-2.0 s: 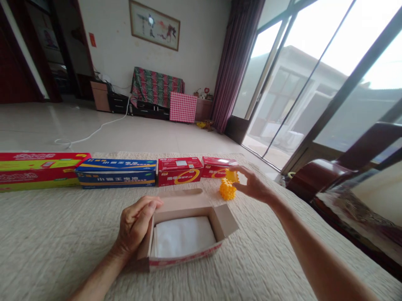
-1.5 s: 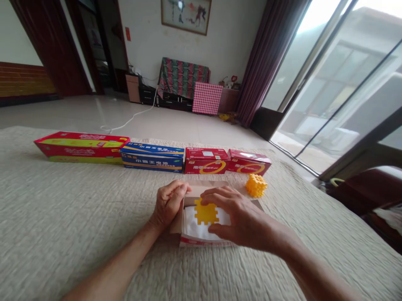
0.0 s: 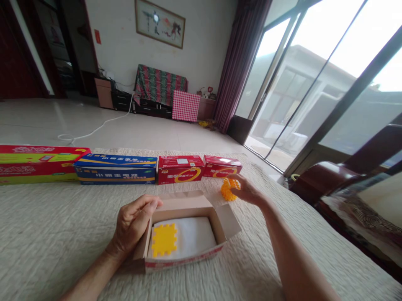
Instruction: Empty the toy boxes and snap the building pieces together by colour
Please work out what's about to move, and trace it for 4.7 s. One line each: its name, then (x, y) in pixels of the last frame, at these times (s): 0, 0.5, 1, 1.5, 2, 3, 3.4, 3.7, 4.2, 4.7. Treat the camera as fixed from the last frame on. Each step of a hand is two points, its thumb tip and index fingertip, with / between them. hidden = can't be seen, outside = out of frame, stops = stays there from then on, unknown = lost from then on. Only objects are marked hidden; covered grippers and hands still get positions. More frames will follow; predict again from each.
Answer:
yellow four-pane window tile: (232, 185) (207, 216) (197, 232) stops
yellow arch frame tile: hidden (230, 186) (230, 186) (230, 186) (230, 186) (164, 232) (159, 243) (158, 243) (159, 240) (160, 240)
right hand: (234, 188)/(225, 177) (212, 230)/(196, 204) (208, 230)/(193, 207) (240, 190)/(227, 176) (236, 191)/(223, 180) (176, 245)/(161, 219) (175, 233)/(167, 239) (172, 238)/(172, 254) stops

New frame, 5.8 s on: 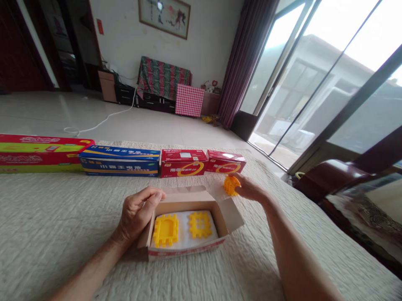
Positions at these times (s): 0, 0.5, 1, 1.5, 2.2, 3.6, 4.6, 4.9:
yellow arch frame tile: (232, 181) (232, 171) (209, 213) (202, 225) stops
solid yellow building tile: hidden (229, 183) (229, 183) (229, 183) (232, 183) (169, 225) (164, 234) (162, 231)
right hand: (240, 188)/(227, 175) (236, 183)/(227, 164) (217, 224)/(201, 206) (218, 229)/(199, 213) (241, 190)/(225, 174) (175, 238)/(162, 218) (180, 233)/(169, 240) (178, 232)/(167, 236)

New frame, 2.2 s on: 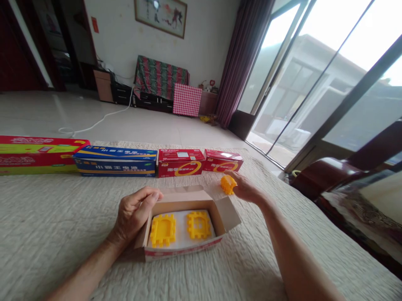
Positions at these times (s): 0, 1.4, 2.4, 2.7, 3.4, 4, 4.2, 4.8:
solid yellow building tile: (229, 181) (166, 224) (160, 233) (158, 231) (159, 230) (160, 226) stops
right hand: (239, 188)/(222, 173) (172, 238)/(158, 217) (177, 232)/(165, 240) (174, 231)/(164, 236) (170, 236)/(159, 245) (167, 238)/(157, 234) (165, 243)/(156, 236) (168, 241)/(160, 226)

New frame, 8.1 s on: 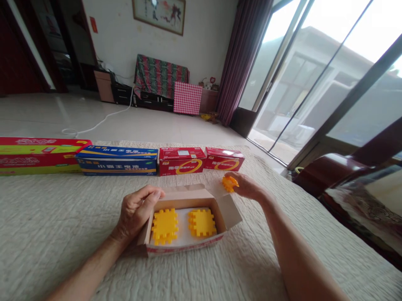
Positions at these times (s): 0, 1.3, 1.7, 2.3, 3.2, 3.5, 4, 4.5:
yellow arch frame tile: (231, 181) (165, 224) stops
solid yellow building tile: hidden (226, 183) (226, 183) (234, 179) (205, 218) stops
right hand: (238, 187)/(225, 177) (199, 187)/(195, 180) (242, 186)/(226, 172) (239, 186)/(228, 174) (215, 226)/(202, 204) (239, 181)/(227, 168) (240, 190)/(225, 181) (237, 189)/(227, 182)

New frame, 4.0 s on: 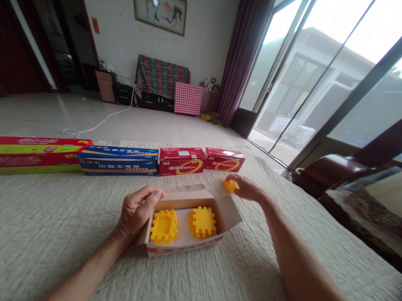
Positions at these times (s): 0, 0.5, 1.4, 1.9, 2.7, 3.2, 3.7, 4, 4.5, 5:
solid yellow building tile: (231, 185) (232, 184) (173, 220) (164, 226) stops
yellow square frame tile: hidden hidden (221, 189) (226, 186) (230, 184) (208, 208) (204, 219) stops
yellow open frame tile: hidden hidden hidden hidden hidden hidden hidden (229, 187) (230, 186) (215, 173)
right hand: (239, 190)/(224, 182) (236, 190)/(227, 183) (176, 234)/(170, 218) (194, 190)/(191, 184) (233, 191)/(225, 183) (215, 220)/(200, 200) (217, 217)/(203, 201) (239, 184)/(228, 173) (234, 193)/(223, 184) (219, 182)/(211, 166)

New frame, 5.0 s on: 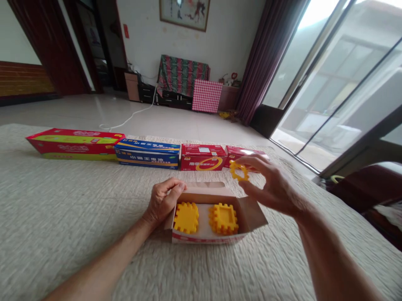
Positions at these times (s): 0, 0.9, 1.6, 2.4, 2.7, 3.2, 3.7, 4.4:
red and white cardboard box: (206, 217) (208, 217) (208, 219) (208, 223) (203, 222) (202, 225) (200, 226) (199, 227)
yellow open frame tile: (239, 171) (187, 217) (187, 217) (187, 217) (187, 217) hidden hidden hidden
left hand: (182, 185)/(185, 191) (182, 185)/(186, 192) (147, 197)/(147, 186) (180, 206)/(177, 188) (174, 204)/(171, 185) (176, 203)/(171, 185) (166, 203)/(172, 188) (174, 211)/(178, 196)
right hand: (244, 180)/(236, 164) (229, 175)/(225, 166) (277, 216)/(261, 204) (245, 213)/(243, 196) (238, 215)/(239, 193) (229, 223)/(236, 198) (232, 220)/(228, 212) (233, 225)/(226, 217)

